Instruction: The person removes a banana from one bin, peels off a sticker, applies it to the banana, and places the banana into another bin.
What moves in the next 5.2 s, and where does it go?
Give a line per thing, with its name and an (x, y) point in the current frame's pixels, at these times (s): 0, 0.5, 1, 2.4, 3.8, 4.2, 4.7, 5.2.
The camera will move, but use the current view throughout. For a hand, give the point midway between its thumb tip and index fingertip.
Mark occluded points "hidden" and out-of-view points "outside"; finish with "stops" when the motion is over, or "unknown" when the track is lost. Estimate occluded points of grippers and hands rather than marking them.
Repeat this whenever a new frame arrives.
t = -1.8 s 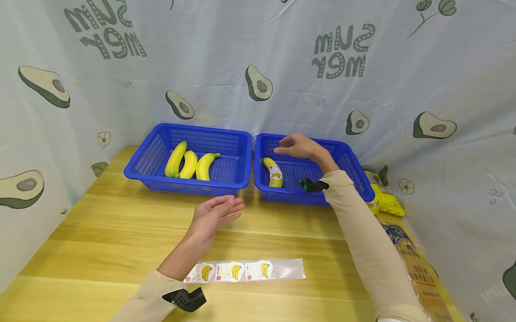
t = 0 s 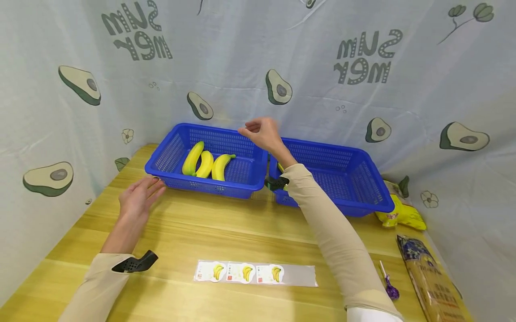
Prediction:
yellow banana: (219, 165) (219, 165) (219, 165) (220, 169) (227, 148) (228, 151) (249, 158) (265, 169)
right hand: (251, 128) (239, 133) (235, 143) (225, 165) (234, 147) (242, 150) (265, 160) (281, 171)

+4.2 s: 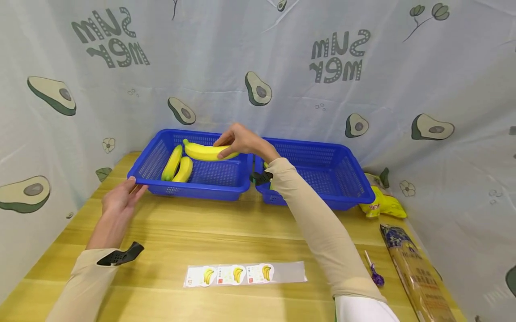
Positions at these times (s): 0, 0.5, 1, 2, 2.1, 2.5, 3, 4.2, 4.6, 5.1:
yellow banana: (209, 153) (230, 159) (246, 169) (257, 192) (257, 195) (256, 207) (255, 215) (256, 230) stops
right hand: (224, 152) (247, 160) (263, 170) (277, 195) (277, 198) (277, 210) (275, 218) (279, 232) stops

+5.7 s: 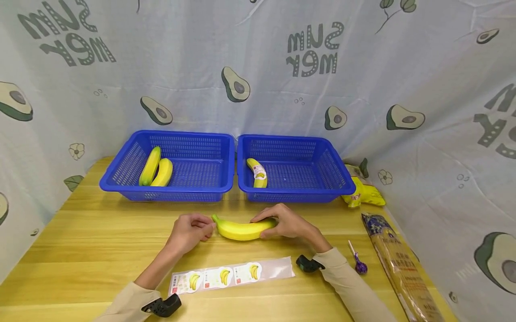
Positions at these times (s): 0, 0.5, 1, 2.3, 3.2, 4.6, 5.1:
white banana sticker: (248, 272) (248, 272) (248, 272) (245, 280) (254, 257) (253, 248) (258, 245)
sticker backing strip: (233, 275) (233, 275) (233, 275) (231, 283) (238, 262) (237, 252) (241, 249)
left hand: (223, 228) (238, 256) (242, 276) (240, 287) (249, 259) (245, 250) (240, 250)
right hand: (264, 232) (265, 231) (267, 229) (267, 232) (253, 259) (263, 247) (270, 243)

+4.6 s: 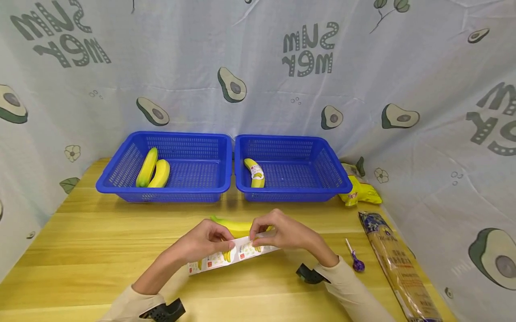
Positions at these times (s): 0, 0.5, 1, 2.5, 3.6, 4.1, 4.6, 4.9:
white banana sticker: (251, 248) (256, 245) (258, 249) (253, 237) (248, 229) stops
sticker backing strip: (235, 252) (239, 249) (241, 252) (242, 265) stops
left hand: (244, 250) (238, 250) (239, 256) (240, 252) (246, 228) (243, 227) (249, 229) (252, 232)
right hand: (261, 247) (268, 242) (270, 245) (264, 234) (261, 225) stops

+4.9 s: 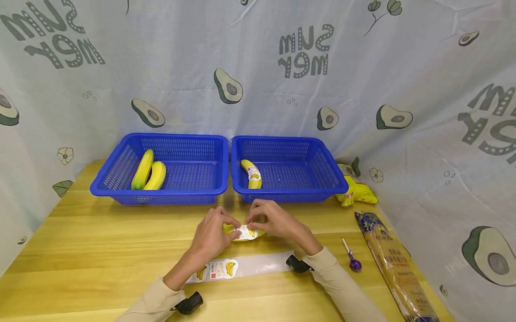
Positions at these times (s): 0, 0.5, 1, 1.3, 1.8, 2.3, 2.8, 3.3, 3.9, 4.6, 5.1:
yellow banana: (239, 233) (241, 232) (240, 232) (241, 232) (239, 233) (245, 235) (260, 230) (268, 216) (271, 196) (269, 168) (267, 159)
white banana sticker: (245, 233) (245, 232) (244, 232) (246, 232) (246, 233) (251, 236) (265, 234) (272, 222) (273, 200) (270, 167) (266, 157)
left hand: (249, 233) (248, 233) (245, 234) (242, 233) (242, 235) (246, 232) (250, 216) (247, 205) (247, 195) stops
right hand: (256, 228) (259, 233) (262, 233) (262, 234) (253, 231) (255, 234) (271, 232) (279, 217) (282, 189) (280, 159) (277, 150)

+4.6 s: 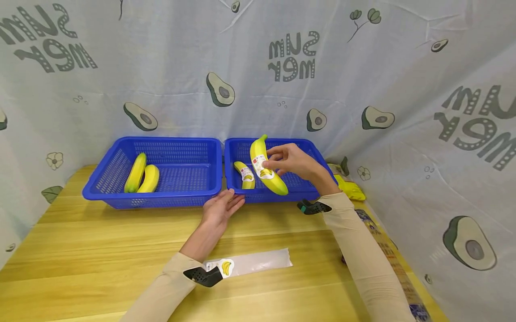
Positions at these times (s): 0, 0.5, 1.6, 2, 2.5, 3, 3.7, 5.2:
left hand: (242, 191) (241, 192) (240, 191) (241, 192) (240, 191) (240, 191) (240, 191) (244, 208)
right hand: (273, 159) (269, 151) (273, 162) (272, 169) (271, 174) (270, 176) (271, 174) (269, 158)

